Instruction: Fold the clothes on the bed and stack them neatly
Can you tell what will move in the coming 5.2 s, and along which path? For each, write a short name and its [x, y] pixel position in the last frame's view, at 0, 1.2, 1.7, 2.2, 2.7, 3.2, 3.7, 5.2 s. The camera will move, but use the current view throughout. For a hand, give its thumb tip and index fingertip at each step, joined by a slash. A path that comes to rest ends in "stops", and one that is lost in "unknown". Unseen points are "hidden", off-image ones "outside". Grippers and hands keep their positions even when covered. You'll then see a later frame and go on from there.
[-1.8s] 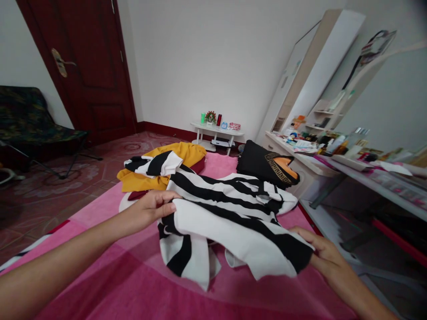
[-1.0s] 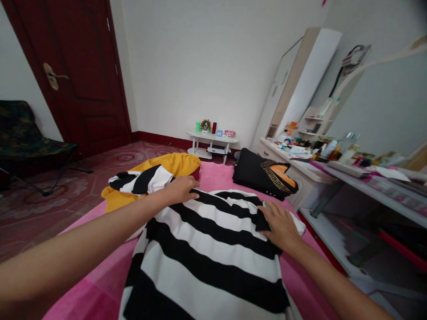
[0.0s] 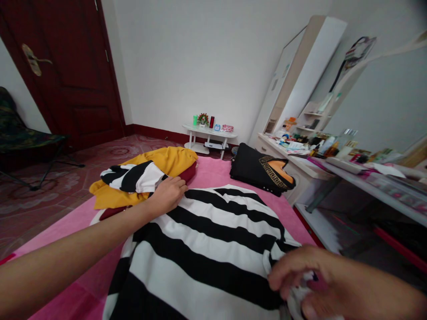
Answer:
black and white striped sweater: [204, 247] [204, 251] [217, 225] [223, 233] [222, 246] [222, 255] [216, 259] [216, 250]
left hand: [185, 192]/[187, 192] [191, 199]/[188, 203] [207, 166]/[208, 159] [210, 192]/[211, 184] [209, 208]/[204, 197] [192, 252]/[197, 230] [131, 299]/[127, 287] [226, 221]/[224, 206]
right hand: [309, 317]/[281, 286] [254, 207]/[257, 199] [275, 190]/[278, 184] [267, 202]/[262, 195] [258, 215]/[265, 208] [258, 218]/[264, 211] stops

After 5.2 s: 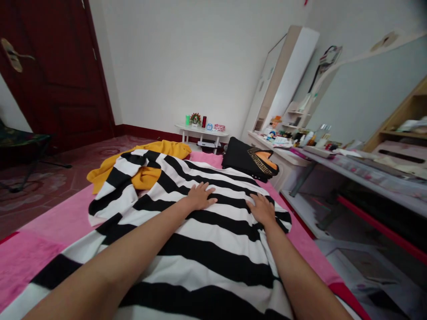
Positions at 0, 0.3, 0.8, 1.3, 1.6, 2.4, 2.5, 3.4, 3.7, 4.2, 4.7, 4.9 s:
black and white striped sweater: [210, 227] [210, 223] [201, 219] [202, 219] [202, 218] [204, 210] [205, 209] [202, 211] [202, 210] [204, 204] [202, 210] [201, 215]
right hand: [248, 200]/[252, 195] [254, 206]/[254, 200] [292, 210]/[285, 202] [252, 183]/[254, 182] [252, 179]/[253, 173] [220, 187]/[221, 182] [220, 187]/[221, 182] [227, 185]/[231, 181] [231, 184]/[234, 180] [209, 174]/[210, 168] [209, 178]/[214, 173] [210, 186]/[214, 180]

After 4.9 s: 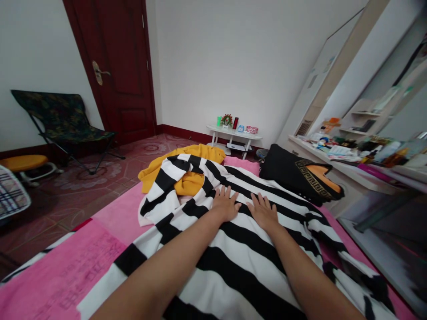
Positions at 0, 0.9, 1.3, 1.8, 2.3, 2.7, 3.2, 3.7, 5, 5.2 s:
black and white striped sweater: [237, 233] [232, 230] [240, 235] [243, 241] [244, 244] [246, 247] [262, 239] [260, 230] [253, 219] [254, 217]
right hand: [248, 202]/[252, 194] [252, 210]/[255, 202] [253, 211]/[256, 203] [244, 216]/[240, 210] [238, 212]/[232, 200] [258, 186]/[251, 181] [267, 198]/[259, 196] [258, 199]/[258, 203] [248, 167]/[249, 169] [259, 160]/[259, 158]

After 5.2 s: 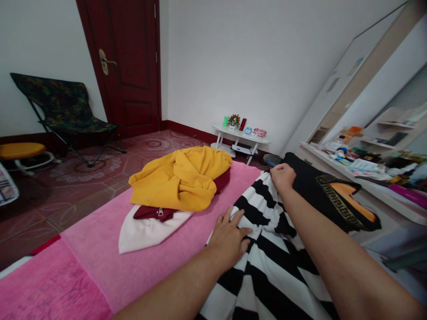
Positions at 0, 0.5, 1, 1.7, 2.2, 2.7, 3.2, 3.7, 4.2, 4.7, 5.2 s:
black and white striped sweater: [266, 247] [262, 249] [273, 281] outside outside outside [286, 288] [273, 267] [272, 262] [279, 282] [281, 282]
left hand: [249, 242]/[254, 231] [249, 241]/[251, 227] [250, 253]/[248, 248] outside outside unknown
right hand: [273, 171]/[273, 170] [261, 192]/[260, 187] [266, 240]/[260, 231] outside/[255, 316] outside unknown

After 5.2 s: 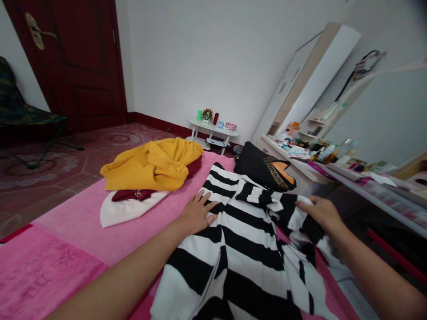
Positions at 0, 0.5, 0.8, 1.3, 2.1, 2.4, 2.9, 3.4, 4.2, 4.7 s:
black and white striped sweater: [234, 227] [233, 230] [231, 225] [230, 221] [228, 216] [227, 217] [227, 219] [231, 233] [236, 236] [231, 238]
left hand: [216, 217]/[218, 203] [215, 218]/[221, 212] [208, 200]/[212, 198] [211, 213]/[215, 204] [207, 201]/[215, 202] [202, 200]/[209, 200] [202, 201]/[208, 201] [201, 208]/[209, 207] [223, 229]/[230, 232] [221, 222]/[233, 219]

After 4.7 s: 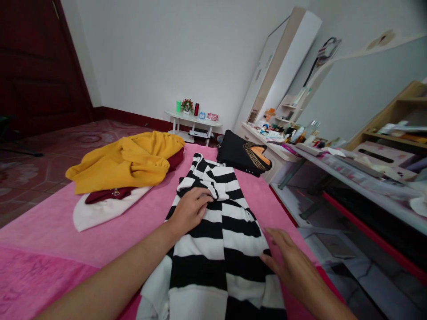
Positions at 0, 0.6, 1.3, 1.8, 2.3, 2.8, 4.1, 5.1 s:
black and white striped sweater: [215, 218] [214, 216] [207, 213] [204, 205] [206, 201] [205, 201] [203, 203] [201, 206]
left hand: [204, 205]/[215, 201] [203, 187]/[207, 183] [198, 151]/[200, 150] [224, 204]/[224, 191] [221, 205]/[219, 194] [221, 204]/[219, 193] [214, 195]/[218, 193] [185, 157]/[185, 158]
right hand: [266, 253]/[262, 231] [271, 279]/[267, 253] [214, 275]/[208, 235] [208, 252]/[200, 247] [225, 166]/[224, 158] [223, 167]/[221, 170] [211, 179]/[212, 173] [212, 178]/[213, 173]

